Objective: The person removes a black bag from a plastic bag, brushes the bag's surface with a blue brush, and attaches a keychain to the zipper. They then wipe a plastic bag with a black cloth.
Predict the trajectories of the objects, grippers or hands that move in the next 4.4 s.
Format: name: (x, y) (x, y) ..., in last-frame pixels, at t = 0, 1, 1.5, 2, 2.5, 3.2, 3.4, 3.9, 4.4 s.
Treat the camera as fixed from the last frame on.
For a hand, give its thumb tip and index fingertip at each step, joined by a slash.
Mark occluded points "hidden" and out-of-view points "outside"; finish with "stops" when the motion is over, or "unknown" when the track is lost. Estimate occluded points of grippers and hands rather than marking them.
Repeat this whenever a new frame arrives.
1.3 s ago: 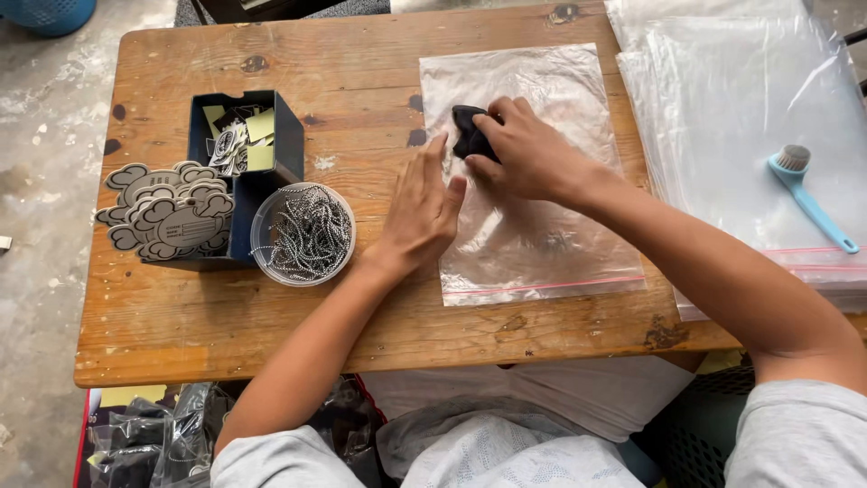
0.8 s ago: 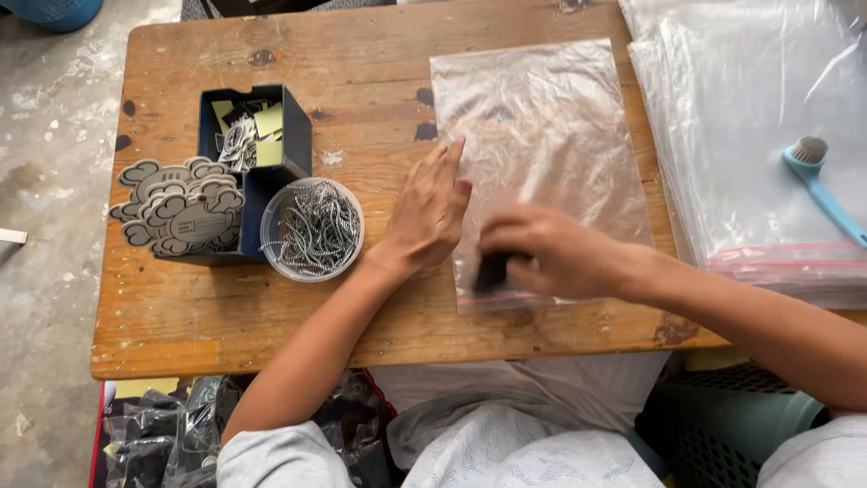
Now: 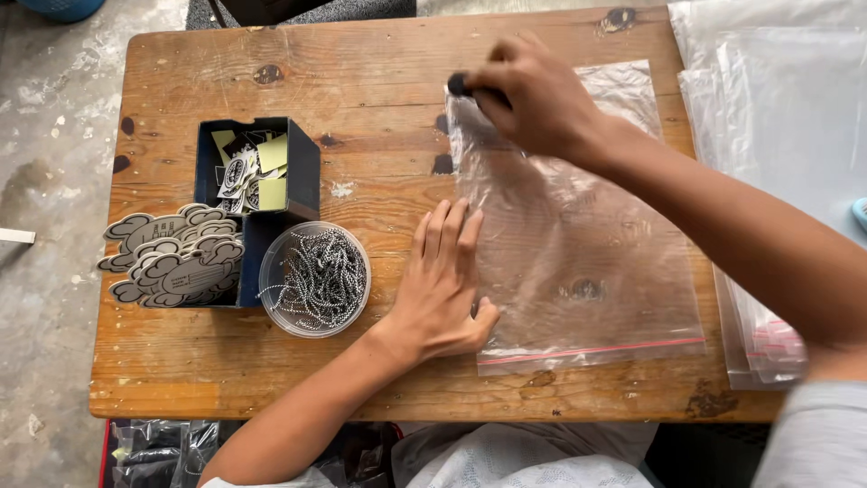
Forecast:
black cloth: (469, 87) (551, 177) (524, 302) (526, 304) (567, 313) (666, 293) (506, 277) (497, 329) (467, 55)
left hand: (491, 300)/(479, 216) (525, 332)/(507, 229) (524, 350)/(509, 231) (517, 349)/(511, 233) (521, 352)/(513, 233) (524, 315)/(511, 236) (500, 276)/(513, 239) (476, 330)/(490, 225) (494, 340)/(493, 246)
right hand: (473, 93)/(465, 86) (551, 179)/(564, 202) (541, 320)/(525, 310) (543, 323)/(546, 316) (581, 338)/(572, 323) (674, 335)/(656, 300) (510, 324)/(500, 312) (510, 326)/(492, 314) (495, 45)/(502, 46)

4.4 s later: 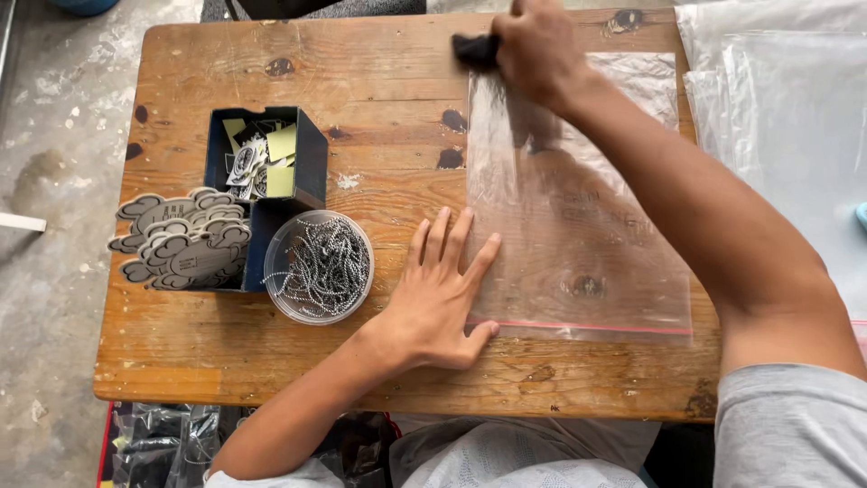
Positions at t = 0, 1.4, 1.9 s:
black cloth: (475, 50) (617, 52) (712, 195)
clear plastic zip bag with red strip: (577, 197) (577, 197) (587, 233)
left hand: (496, 331)/(497, 236) (504, 313)/(498, 267) (532, 282)/(534, 280)
right hand: (503, 41)/(510, 42) (636, 78)/(634, 81) (718, 185)/(712, 161)

